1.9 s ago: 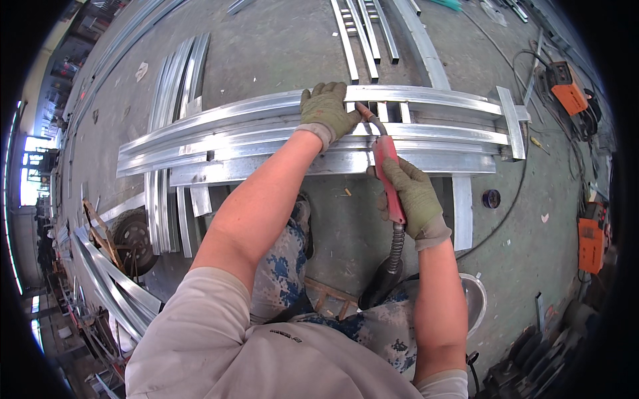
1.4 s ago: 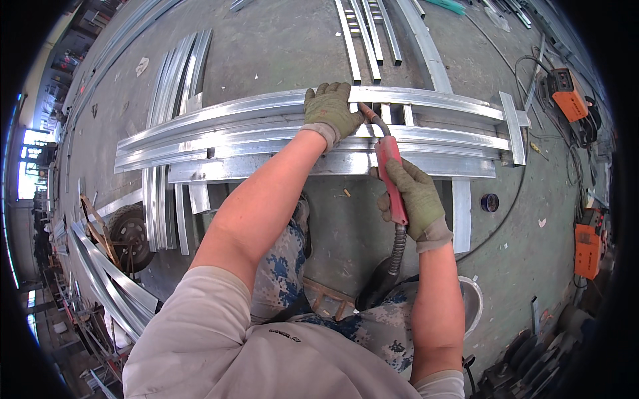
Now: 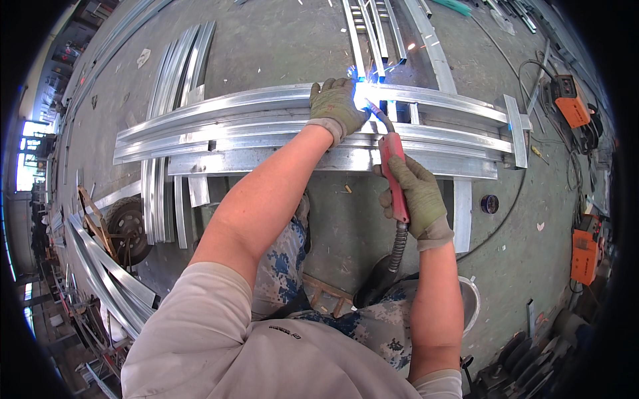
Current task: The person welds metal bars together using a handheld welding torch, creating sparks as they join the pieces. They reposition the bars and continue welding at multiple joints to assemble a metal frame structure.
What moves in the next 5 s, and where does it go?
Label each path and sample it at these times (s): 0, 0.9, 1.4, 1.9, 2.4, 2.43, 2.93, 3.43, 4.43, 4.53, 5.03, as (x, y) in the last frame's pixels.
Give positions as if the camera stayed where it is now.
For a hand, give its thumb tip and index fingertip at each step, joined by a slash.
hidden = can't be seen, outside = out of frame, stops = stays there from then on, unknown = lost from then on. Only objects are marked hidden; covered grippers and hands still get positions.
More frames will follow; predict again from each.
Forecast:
red-handled welding torch: (392, 157) (373, 163) (373, 167) (376, 167) (372, 168) (369, 169) (371, 159) stops
left hand: (369, 110)/(351, 84) (339, 115)/(328, 84) (338, 111)/(331, 89) (340, 112)/(329, 87) (339, 111)/(329, 86) (338, 111)/(329, 87) (340, 111)/(331, 88) stops
right hand: (394, 158)/(388, 158) (374, 164)/(367, 166) (372, 168)/(365, 173) (373, 170)/(366, 172) (367, 173)/(363, 176) (366, 174)/(363, 176) (369, 161)/(363, 162) (366, 159)/(361, 159) stops

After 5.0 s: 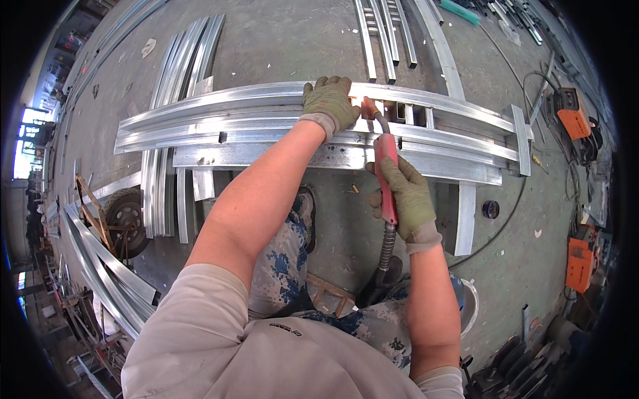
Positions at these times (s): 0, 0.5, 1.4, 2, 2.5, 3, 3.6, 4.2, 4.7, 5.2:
red-handled welding torch: (386, 156) (393, 158) (482, 206) (476, 151) (474, 126) (489, 137) (522, 165) (530, 133) (462, 104) (436, 103)
left hand: (358, 109)/(348, 88) (357, 111)/(346, 87) (345, 293)/(349, 288) (345, 304)/(345, 301) (362, 292)/(360, 291) (362, 262)/(358, 256) (346, 162)/(344, 149) (306, 81)/(299, 81) (310, 86)/(304, 89) (311, 94)/(307, 94)
right hand: (386, 158)/(379, 158) (393, 162)/(389, 158) (472, 209)/(474, 194) (466, 157)/(461, 150) (469, 126)/(459, 125) (478, 136)/(473, 129) (511, 159)/(508, 155) (524, 129)/(515, 125) (455, 113)/(451, 111) (437, 120)/(432, 117)

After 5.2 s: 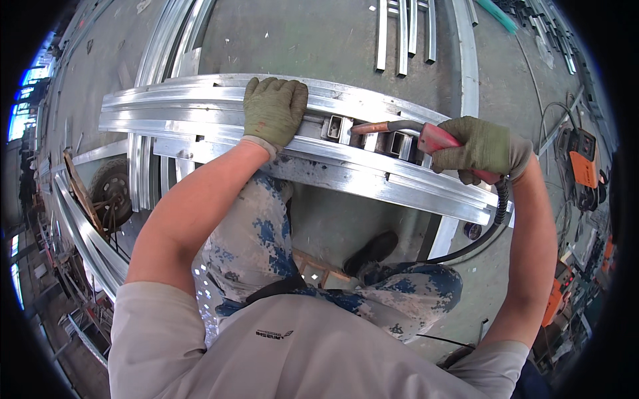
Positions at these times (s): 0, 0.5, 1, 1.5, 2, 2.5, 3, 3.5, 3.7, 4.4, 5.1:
red-handled welding torch: (441, 142) (433, 127) (429, 128) (429, 129) (427, 129) (428, 128) (451, 132) (454, 141) (454, 141) (447, 135) (489, 153)
right hand: (435, 166)/(433, 153) (434, 153)/(435, 142) (432, 153)/(431, 141) (431, 152)/(432, 138) (430, 150)/(430, 140) (430, 149)/(430, 138) (452, 157)/(450, 142) (455, 164)/(454, 148) (455, 163)/(455, 149) (452, 159)/(450, 144) (488, 171)/(484, 157)

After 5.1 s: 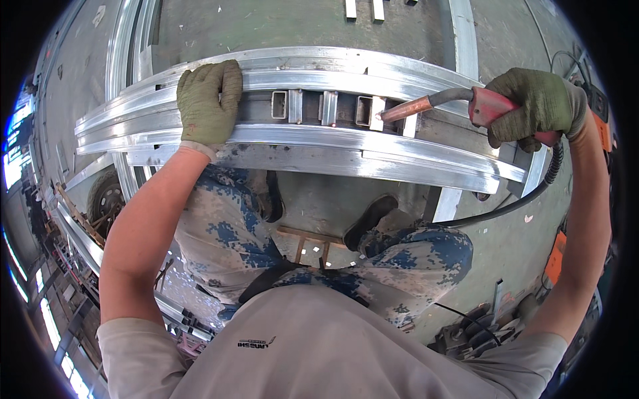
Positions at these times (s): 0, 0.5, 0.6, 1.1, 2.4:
red-handled welding torch: (491, 108) (471, 101) (471, 101) (469, 95) (468, 100)
right hand: (492, 132)/(485, 111) (479, 130)/(474, 110) (478, 131)/(472, 111) (480, 129)/(472, 107) (476, 127)/(474, 114)

